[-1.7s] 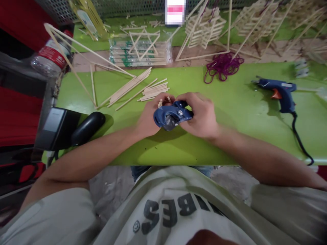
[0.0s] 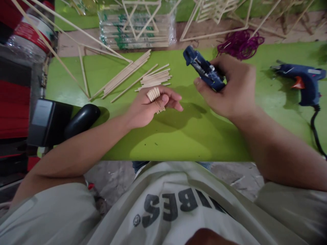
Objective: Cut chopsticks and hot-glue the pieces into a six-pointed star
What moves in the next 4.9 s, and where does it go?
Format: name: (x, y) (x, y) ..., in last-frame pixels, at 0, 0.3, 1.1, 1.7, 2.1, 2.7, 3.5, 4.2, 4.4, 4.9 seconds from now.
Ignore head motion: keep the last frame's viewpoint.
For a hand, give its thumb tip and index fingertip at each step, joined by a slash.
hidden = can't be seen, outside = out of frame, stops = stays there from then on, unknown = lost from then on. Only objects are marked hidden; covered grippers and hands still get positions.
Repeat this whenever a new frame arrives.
blue pipe cutter: (204, 69) (207, 66) (209, 62) (212, 60) (210, 62) (205, 65) (200, 71) (199, 70) (197, 70) (200, 70)
bundle of short chopstick pieces: (155, 97) (156, 99) (153, 98) (152, 101) (153, 103) (156, 107) (148, 86) hidden hidden hidden
long wooden chopstick: (134, 83) (134, 83) (134, 83) (134, 83) (134, 83) (134, 83) (134, 83) (134, 83) (134, 83) (134, 73)
left hand: (175, 93)/(178, 100) (180, 100)/(179, 103) (165, 87)/(176, 95) (166, 89)/(179, 94) (167, 93)/(182, 92) (173, 99)/(184, 103) (142, 91)/(147, 92) (139, 93)/(140, 97) (139, 95)/(139, 95) (135, 84)/(130, 90)
right hand: (191, 86)/(204, 78) (189, 85)/(206, 75) (190, 80)/(209, 73) (198, 78)/(211, 77) (196, 82)/(210, 75) (199, 83)/(209, 64) (196, 82)/(203, 68) stops

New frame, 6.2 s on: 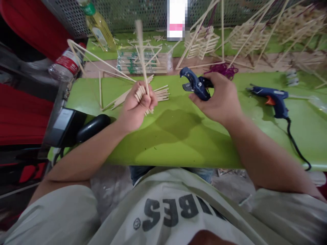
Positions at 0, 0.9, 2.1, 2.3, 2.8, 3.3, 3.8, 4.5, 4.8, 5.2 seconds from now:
blue pipe cutter: (197, 84) (199, 84) (187, 103) (185, 105) (182, 109) (181, 108) (180, 107) (177, 101) (176, 99) (172, 102)
bundle of short chopstick pieces: (141, 97) (157, 112) (161, 111) (162, 113) (162, 114) (161, 114) (159, 112) (156, 109) (145, 101) (152, 105)
long wooden chopstick: (144, 63) (159, 84) (170, 84) (174, 87) (175, 89) (172, 89) (171, 89) (169, 87) (170, 81) (162, 82)
left hand: (157, 97)/(157, 101) (169, 112)/(172, 116) (172, 114)/(174, 119) (172, 115)/(175, 120) (173, 117)/(174, 122) (172, 115)/(170, 121) (171, 112)/(166, 122) (167, 108)/(167, 115) (160, 104)/(161, 95) (168, 97)/(164, 101)
right hand: (193, 96)/(197, 81) (194, 94)/(195, 80) (193, 113)/(186, 99) (192, 114)/(187, 104) (190, 117)/(187, 108) unknown

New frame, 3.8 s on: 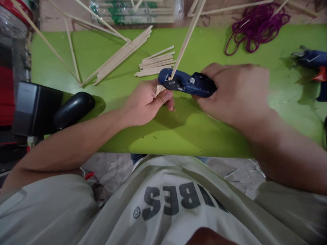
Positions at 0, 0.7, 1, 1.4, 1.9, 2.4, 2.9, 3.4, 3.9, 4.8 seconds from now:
blue pipe cutter: (188, 82) (185, 74) (184, 71) (177, 76) (179, 75) (180, 75) (180, 73) (179, 70) (189, 55) (188, 32)
bundle of short chopstick pieces: (160, 90) (156, 86) (138, 71) (149, 78) (149, 80) (148, 87) (152, 79) (152, 75) (161, 79) hidden
long wooden chopstick: (185, 42) (181, 39) (179, 36) (168, 27) (171, 28) (175, 27) (174, 22) (174, 17) hidden hidden
short cut chopstick piece: hidden hidden hidden hidden hidden hidden hidden hidden (203, 30) (191, 45)
left hand: (178, 89)/(169, 105) (172, 84)/(171, 94) (162, 76)/(162, 62) (175, 64)/(167, 73) (179, 72)/(169, 77) (180, 77)/(172, 71) (181, 67)/(169, 75) (178, 67)/(165, 69) (185, 94)/(176, 56) unknown
right hand: (197, 95)/(198, 85) (193, 85)/(199, 70) (187, 81)/(195, 75) (180, 82)/(186, 78) (180, 78)/(183, 72) (166, 82)/(182, 68) (169, 68)/(184, 74) (170, 64)/(183, 71) (196, 52)/(198, 66) (191, 51)/(196, 34)

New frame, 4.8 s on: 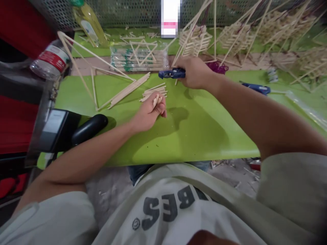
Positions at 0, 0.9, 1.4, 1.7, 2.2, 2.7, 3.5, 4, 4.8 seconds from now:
blue pipe cutter: (174, 73) (190, 86) (189, 90) (187, 87) (179, 91) (180, 92) (176, 95) (173, 99) (170, 94)
bundle of short chopstick pieces: hidden (162, 101) (161, 104) (161, 104) (160, 102) (157, 101) (157, 102) (154, 104) (155, 101)
short cut chopstick piece: (177, 81) (171, 107) (168, 102) (167, 102) (166, 103) (163, 101) (162, 96) (163, 97) (161, 93)
right hand: (177, 84)/(178, 75) (166, 104)/(174, 99) (165, 104)/(172, 97) (163, 106)/(172, 95) (171, 108)/(176, 92) (184, 104)/(183, 90) (183, 109)/(183, 97) (182, 109)/(181, 100) (169, 100)/(176, 99)

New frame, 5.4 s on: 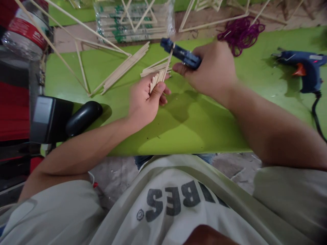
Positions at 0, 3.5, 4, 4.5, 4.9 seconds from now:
blue pipe cutter: (182, 54) (215, 48) stops
bundle of short chopstick pieces: (157, 81) (150, 162) (174, 84) (179, 94) (175, 93)
left hand: (163, 81)/(167, 77) (140, 161)/(151, 162) (190, 90)/(186, 94) (197, 104)/(183, 108) (194, 98)/(178, 107)
right hand: (176, 67)/(190, 74) (255, 138)/(258, 134) (188, 97)/(193, 87) (178, 97)/(179, 99) (181, 92)/(185, 96)

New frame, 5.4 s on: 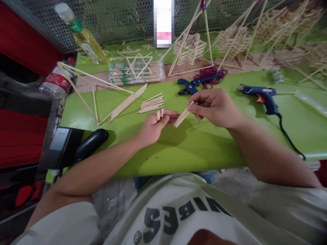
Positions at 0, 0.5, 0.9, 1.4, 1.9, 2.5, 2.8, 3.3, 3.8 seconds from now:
bundle of short chopstick pieces: (160, 114) (165, 122) (163, 121) (163, 119) (164, 122) (164, 127) (164, 130) (162, 130) (164, 139)
small bunch of short chopstick pieces: (183, 116) (178, 126) (175, 126) (175, 123) (175, 121) (174, 121) (173, 123) (172, 131) (171, 135)
left hand: (173, 113)/(176, 116) (180, 129)/(179, 130) (184, 127)/(177, 129) (177, 125)/(175, 127) (172, 126)/(170, 131) (172, 128)/(173, 130) (173, 130)/(171, 135) (174, 129)/(175, 118) (168, 130)/(173, 129)
right hand: (183, 110)/(189, 108) (174, 126)/(181, 119) (171, 124)/(177, 120) (172, 125)/(178, 122) (171, 121)/(174, 120) (172, 121)/(175, 125) (169, 124)/(174, 125) (172, 127)/(176, 133) (171, 132)/(173, 135)

